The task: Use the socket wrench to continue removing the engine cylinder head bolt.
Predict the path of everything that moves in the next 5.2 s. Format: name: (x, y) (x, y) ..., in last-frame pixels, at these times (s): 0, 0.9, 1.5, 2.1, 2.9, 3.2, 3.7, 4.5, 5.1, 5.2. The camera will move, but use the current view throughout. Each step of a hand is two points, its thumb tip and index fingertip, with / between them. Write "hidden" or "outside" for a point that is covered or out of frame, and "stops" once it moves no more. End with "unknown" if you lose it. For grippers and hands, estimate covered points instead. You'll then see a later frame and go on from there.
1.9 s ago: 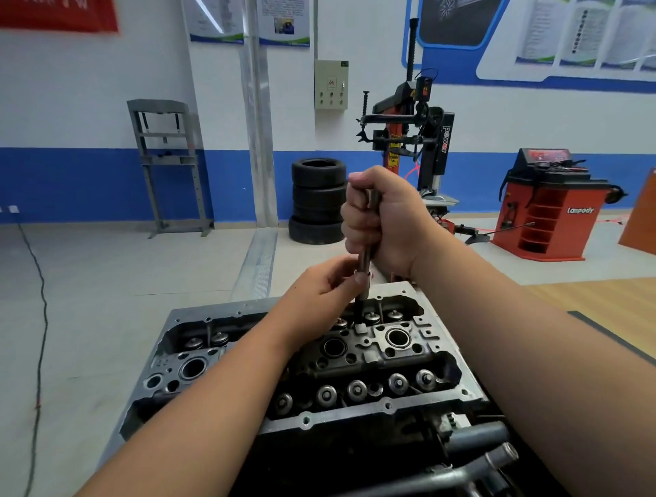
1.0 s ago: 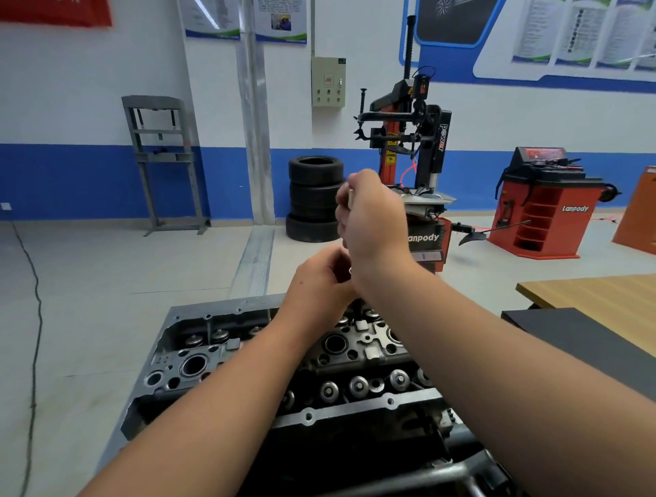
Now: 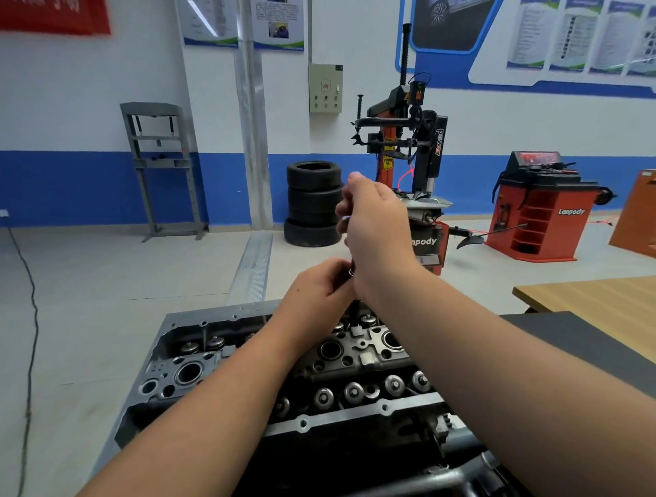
left hand: (364, 274)/(369, 281) (354, 283)/(352, 286) (366, 279)/(359, 276) (365, 282)/(357, 281) (368, 282)/(360, 271) (355, 275)/(358, 275) (362, 275)/(373, 276) (360, 278)/(358, 268) (351, 275)/(348, 262) (332, 261)/(333, 251)
right hand: (350, 181)/(341, 203) (344, 184)/(328, 211) (346, 187)/(336, 205) (349, 182)/(341, 204) (347, 176)/(344, 209) (326, 180)/(333, 209) (347, 217)/(344, 215) (343, 233)/(343, 244) (337, 237)/(338, 244) (344, 234)/(334, 245)

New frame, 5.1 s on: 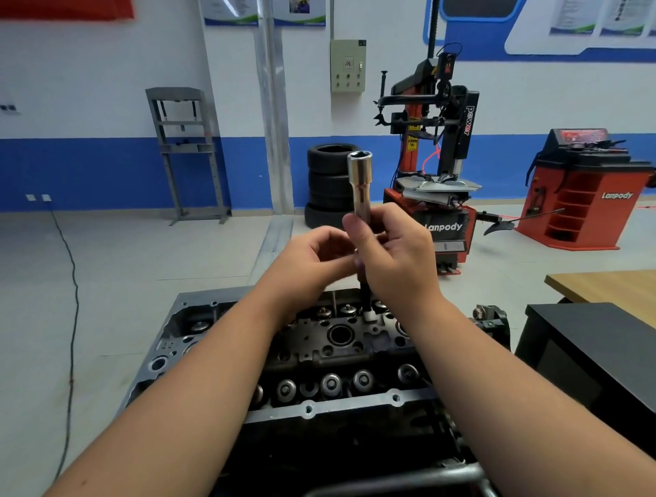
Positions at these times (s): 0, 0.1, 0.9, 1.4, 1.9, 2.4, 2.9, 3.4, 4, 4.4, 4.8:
left hand: (365, 256)/(362, 243) (344, 241)/(346, 231) (370, 249)/(384, 246) (370, 252)/(385, 247) (368, 246)/(386, 241) (368, 240)/(388, 243) (370, 244)/(382, 240) (374, 248)/(387, 242) (376, 254)/(383, 231) (373, 250)/(383, 239) (369, 242)/(385, 247)
right hand: (349, 215)/(350, 222) (356, 211)/(346, 224) (370, 210)/(377, 187) (371, 207)/(365, 194) (367, 204)/(351, 203) (360, 209)/(353, 207) (361, 207)/(351, 205) (349, 212)/(351, 210) (343, 216)/(358, 211) (348, 214)/(347, 210) (354, 213)/(341, 220)

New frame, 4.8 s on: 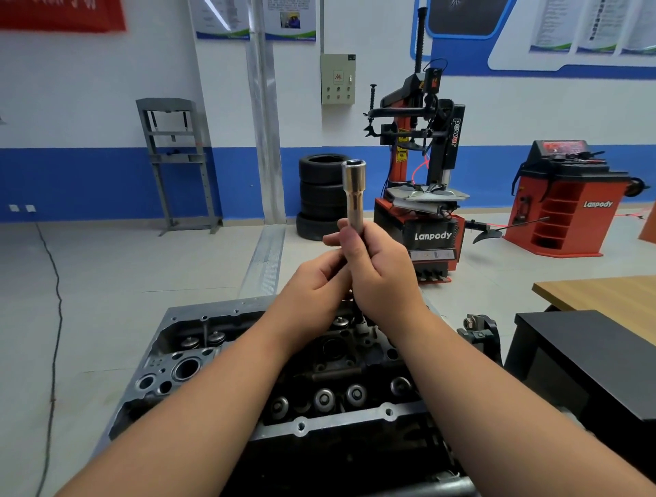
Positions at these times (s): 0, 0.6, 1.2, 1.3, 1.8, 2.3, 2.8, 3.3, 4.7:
left hand: (360, 255)/(376, 260) (362, 258)/(371, 255) (366, 263)/(371, 250) (366, 267)/(371, 241) (367, 265)/(375, 241) (371, 259)/(378, 244) (371, 264)/(376, 240) (371, 259)/(376, 243) (368, 259)/(382, 259)
right hand: (345, 226)/(332, 233) (351, 222)/(344, 222) (342, 229)/(342, 225) (334, 233)/(346, 232) (331, 234)/(344, 234) (343, 227)/(354, 231) (334, 231)/(344, 225) (338, 230)/(349, 228) (348, 222)/(348, 226)

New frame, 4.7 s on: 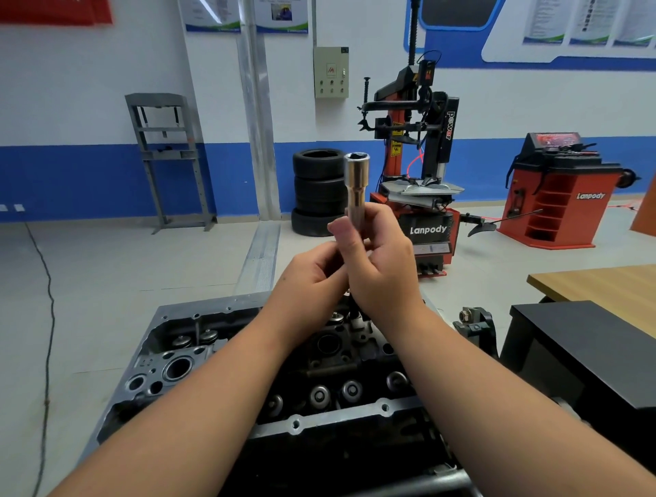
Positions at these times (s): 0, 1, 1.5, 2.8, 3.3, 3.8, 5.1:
left hand: (362, 253)/(376, 252) (357, 249)/(370, 246) (361, 256)/(370, 249) (351, 246)/(366, 244) (359, 252)/(372, 249) (359, 248)/(371, 245) (348, 245)/(368, 248)
right hand: (341, 215)/(341, 219) (345, 212)/(341, 216) (339, 215)/(336, 212) (355, 210)/(349, 224) (344, 212)/(337, 211) (349, 209)/(349, 206) (355, 204)/(337, 217)

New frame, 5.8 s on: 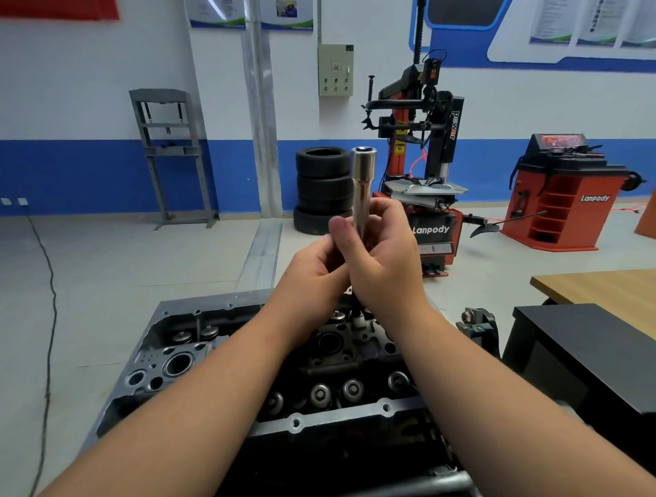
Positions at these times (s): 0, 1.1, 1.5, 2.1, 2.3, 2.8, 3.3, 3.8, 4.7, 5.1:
left hand: (365, 250)/(371, 240) (362, 250)/(367, 242) (365, 249)/(377, 248) (360, 253)/(359, 248) (355, 243)/(375, 248) (361, 248)/(373, 249) (360, 245)/(368, 248) (364, 247)/(372, 244) (362, 243)/(372, 248) (360, 247)/(374, 250)
right hand: (340, 212)/(349, 211) (339, 217)/(338, 223) (344, 211)/(350, 216) (343, 213)/(341, 221) (359, 207)/(343, 215) (352, 208)/(341, 215) (352, 210)/(346, 213) (344, 210)/(346, 215) (352, 209)/(345, 217) (352, 205)/(335, 220)

